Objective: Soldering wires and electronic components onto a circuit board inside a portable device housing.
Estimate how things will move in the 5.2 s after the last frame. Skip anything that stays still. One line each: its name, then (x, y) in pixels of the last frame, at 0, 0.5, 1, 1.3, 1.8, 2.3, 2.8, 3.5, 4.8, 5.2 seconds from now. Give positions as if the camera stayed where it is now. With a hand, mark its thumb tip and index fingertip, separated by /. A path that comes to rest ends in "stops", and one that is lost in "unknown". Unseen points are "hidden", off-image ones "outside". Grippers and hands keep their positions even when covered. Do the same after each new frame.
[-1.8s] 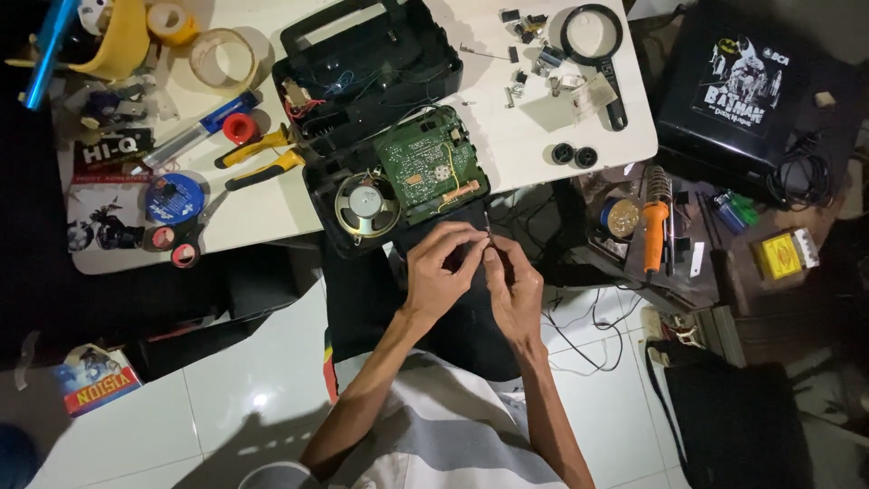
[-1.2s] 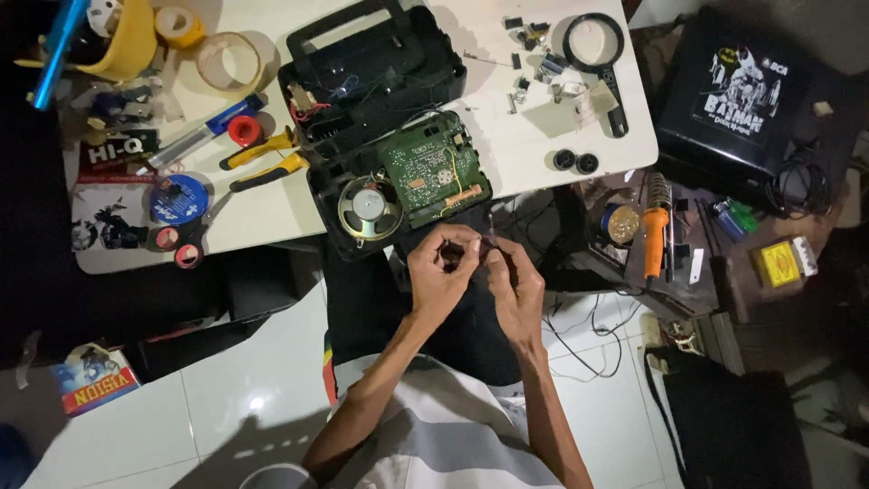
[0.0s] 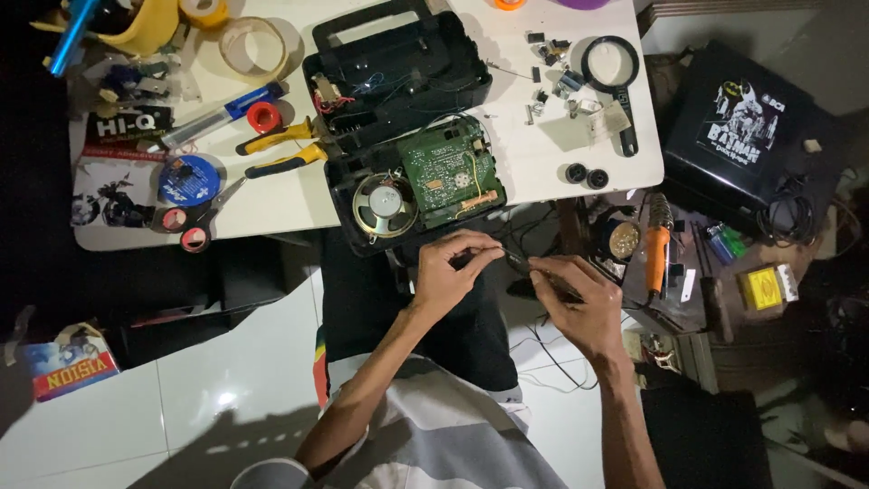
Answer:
small thin screwdriver: (521, 262) (513, 271) (509, 274) (508, 278) (506, 285) (506, 290) (502, 282) (439, 257) (377, 255) (374, 245)
left hand: (497, 248)/(500, 242) (481, 263)/(486, 262) (482, 273)/(476, 273) (474, 281)/(480, 272) (465, 295)/(478, 274) (478, 294)/(478, 285) (477, 279)/(484, 277) (391, 275)/(387, 269) (386, 253)/(371, 247) (387, 253)/(374, 249)
right hand: (534, 273)/(529, 264) (532, 281)/(535, 281) (526, 287)/(535, 287) (520, 288)/(531, 294) (522, 299)/(532, 302) (523, 300)/(531, 298) (519, 288)/(525, 286) (458, 260)/(459, 257) (392, 248)/(385, 242) (384, 247)/(382, 234)

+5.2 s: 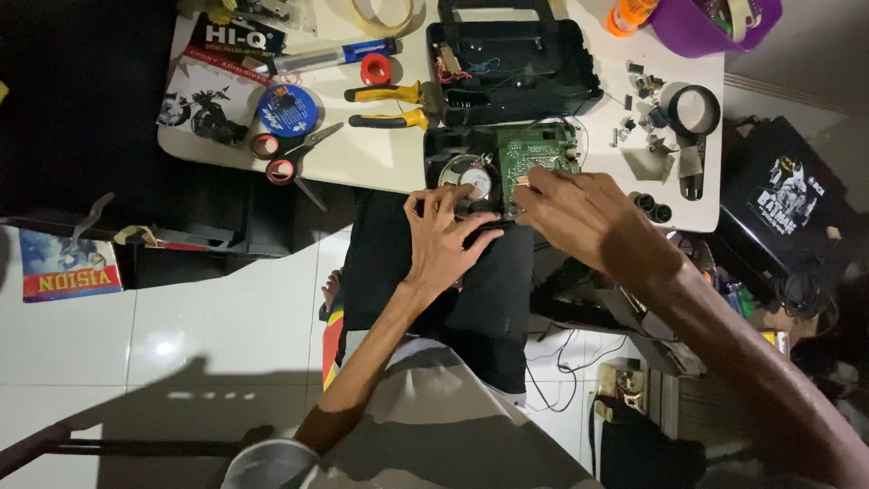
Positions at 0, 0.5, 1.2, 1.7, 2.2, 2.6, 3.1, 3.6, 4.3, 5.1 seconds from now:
left hand: (507, 223)/(494, 216) (504, 223)/(493, 214) (497, 220)/(491, 216) (497, 221)/(496, 215) (497, 223)/(499, 218) (492, 220)/(496, 215) (492, 206)/(494, 199) (497, 212)/(501, 200) (498, 210)/(506, 198) (504, 210)/(503, 195)
right hand: (528, 215)/(530, 202) (530, 216)/(535, 203) (545, 215)/(531, 187) (553, 231)/(531, 203) (534, 220)/(531, 204) (532, 212)/(533, 205) (548, 225)/(525, 188) (535, 207)/(534, 196) (542, 202)/(544, 200) (543, 199)/(547, 191)

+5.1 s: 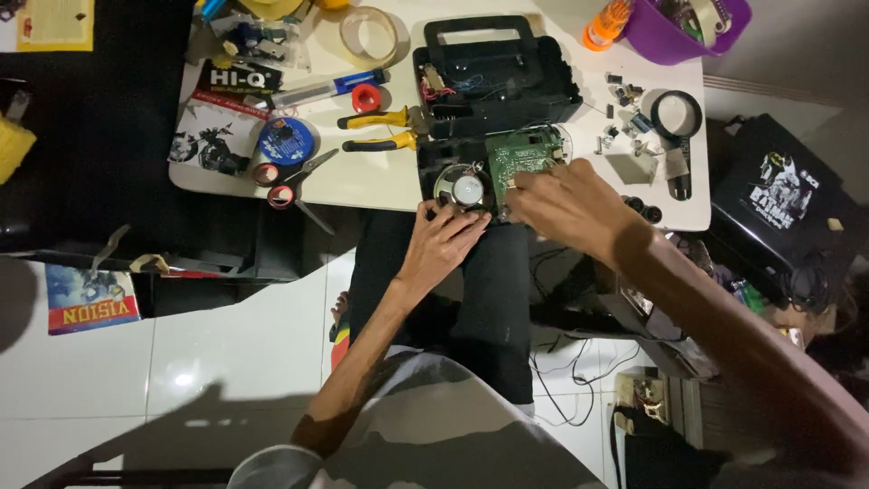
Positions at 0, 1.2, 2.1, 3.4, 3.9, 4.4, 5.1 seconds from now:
left hand: (485, 220)/(483, 205) (489, 214)/(488, 212) (504, 223)/(490, 220) (487, 225)/(494, 212) (509, 220)/(498, 214) (509, 216)/(494, 209) (493, 228)/(498, 212)
right hand: (524, 208)/(528, 200) (544, 213)/(519, 202) (511, 212)/(529, 223) (518, 212)/(533, 205) (513, 206)/(543, 217) (506, 213)/(523, 210) (520, 215)/(544, 222)

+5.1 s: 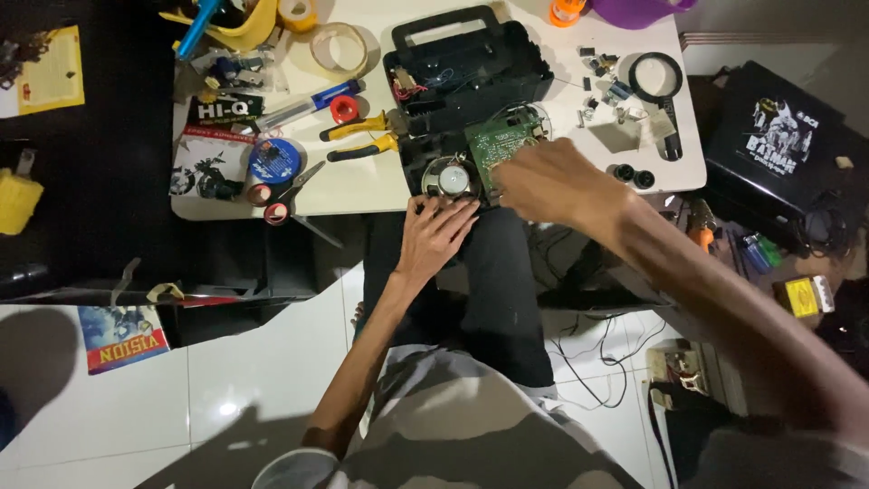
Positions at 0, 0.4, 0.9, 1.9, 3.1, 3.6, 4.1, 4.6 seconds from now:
small thin screwdriver: hidden (536, 246) (532, 284) (565, 319) (564, 327) (566, 294) (562, 299) (645, 309)
left hand: (481, 215)/(482, 198) (479, 221)/(495, 207) (479, 204)/(497, 198) (518, 305)/(532, 275) (674, 478)/(655, 488) (542, 310)/(544, 300) (556, 296)/(556, 290) (648, 309)/(645, 300)
right hand: (504, 198)/(529, 203) (543, 259)/(539, 251) (532, 292)/(529, 292) (563, 317)/(555, 333) (548, 326)/(555, 355) (563, 316)/(552, 293) (572, 308)/(560, 298) (645, 314)/(630, 309)

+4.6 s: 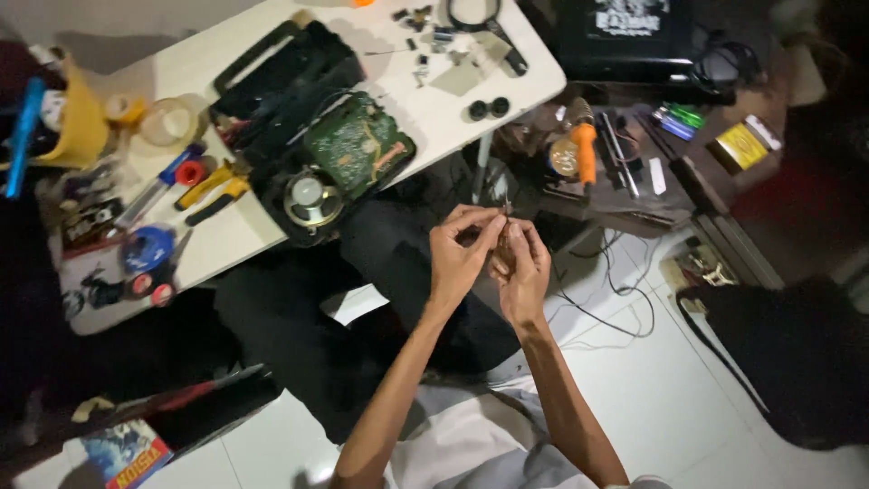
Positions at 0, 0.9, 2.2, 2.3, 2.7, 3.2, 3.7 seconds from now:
small thin screwdriver: (508, 221) (568, 212) (537, 213) (526, 210) (495, 223) (470, 230) (462, 243)
left hand: (503, 221)/(501, 214) (562, 209)/(564, 202) (528, 212)/(531, 205) (518, 213)/(521, 207) (489, 222)/(492, 222) (445, 216)/(456, 222) (447, 230)/(450, 224)
right hand: (514, 227)/(501, 229) (559, 223)/(558, 219) (537, 223)/(533, 217) (529, 223)/(525, 215) (503, 228)/(493, 207) (484, 237)/(473, 216) (474, 256)/(464, 235)

